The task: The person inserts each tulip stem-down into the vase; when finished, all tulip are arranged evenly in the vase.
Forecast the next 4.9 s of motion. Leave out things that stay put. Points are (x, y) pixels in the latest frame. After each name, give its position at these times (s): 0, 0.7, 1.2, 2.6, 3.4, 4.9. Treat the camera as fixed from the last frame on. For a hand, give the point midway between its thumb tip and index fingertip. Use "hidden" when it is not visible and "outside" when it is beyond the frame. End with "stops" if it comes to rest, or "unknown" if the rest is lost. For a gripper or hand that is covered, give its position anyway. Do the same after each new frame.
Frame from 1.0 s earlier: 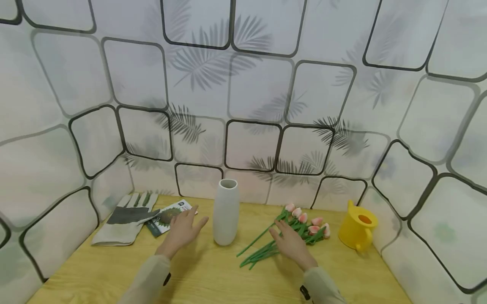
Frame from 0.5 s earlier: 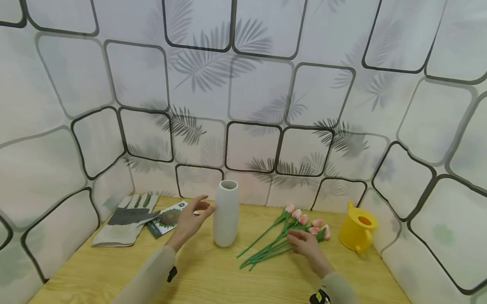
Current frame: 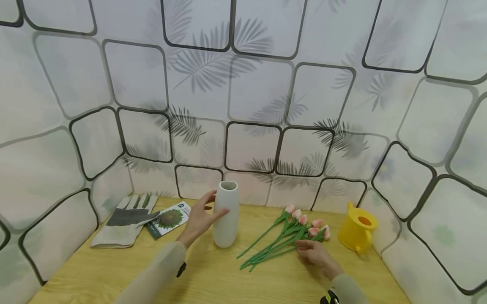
pale pink tulip: (294, 248) (294, 248) (297, 249) (300, 227) (295, 204) (283, 165)
right hand: (297, 247) (296, 247) (302, 245) (300, 222) (296, 199) (281, 163)

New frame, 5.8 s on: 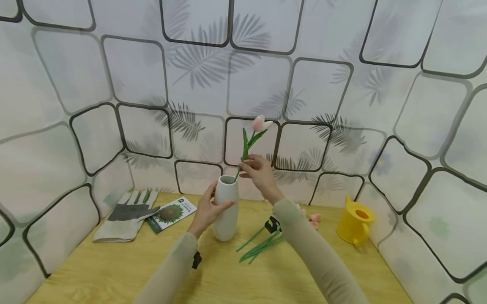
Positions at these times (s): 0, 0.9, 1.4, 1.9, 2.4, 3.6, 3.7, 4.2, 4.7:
pale pink tulip: (244, 160) (227, 170) (225, 175) stops
pink tulip: (279, 241) (279, 241) (279, 241) (279, 241) (279, 241) (279, 241) (279, 241) (281, 237) (286, 225)
right hand: (240, 161) (225, 175) (227, 173) (240, 177) (259, 194) (286, 236) (286, 238) (285, 237) (291, 223)

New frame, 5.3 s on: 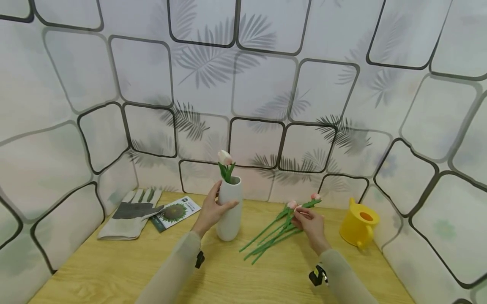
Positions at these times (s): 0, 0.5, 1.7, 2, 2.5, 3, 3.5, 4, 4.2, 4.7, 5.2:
pink tulip: (293, 212) (292, 204) (288, 175) (289, 170) (290, 158) (281, 154) (267, 154) (254, 158) (249, 160) (239, 168) (236, 170)
right hand: (295, 210) (294, 202) (292, 172) (295, 165) (290, 155) (282, 149) (266, 151) (252, 158) (246, 161) (238, 172) (238, 173)

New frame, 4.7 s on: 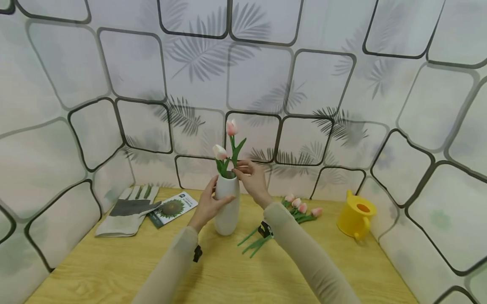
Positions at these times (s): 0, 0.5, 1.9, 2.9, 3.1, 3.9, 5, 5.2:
pink tulip: (295, 223) (295, 223) (295, 223) (295, 223) (295, 223) (286, 234) (287, 233) (288, 229)
right hand: (234, 167) (234, 168) (258, 186) (286, 215) (288, 220) (289, 228) (292, 224) (297, 221)

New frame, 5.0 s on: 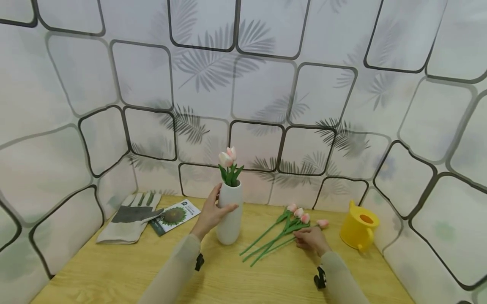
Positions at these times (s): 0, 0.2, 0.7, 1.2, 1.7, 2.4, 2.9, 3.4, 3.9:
pink tulip: (293, 239) (296, 235) (299, 224) (297, 214) (297, 203) (298, 191) (297, 177) (291, 162) (278, 155)
right hand: (295, 233) (299, 230) (304, 218) (298, 208) (298, 196) (300, 186) (300, 172) (293, 158) (276, 152)

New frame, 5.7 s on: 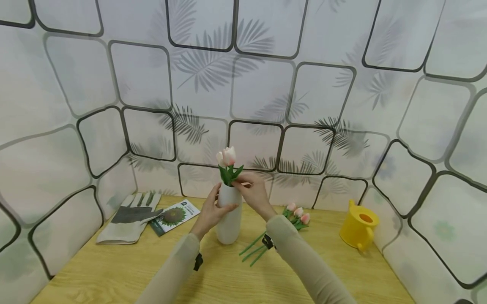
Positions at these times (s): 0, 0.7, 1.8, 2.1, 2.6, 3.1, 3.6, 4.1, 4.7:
pink tulip: (293, 227) (293, 227) (293, 227) (293, 227) (293, 227) (281, 234) (282, 236) (288, 233) (289, 234)
right hand: (231, 179) (239, 182) (274, 207) (282, 214) (285, 231) (286, 235) (286, 234) (292, 228) (295, 223)

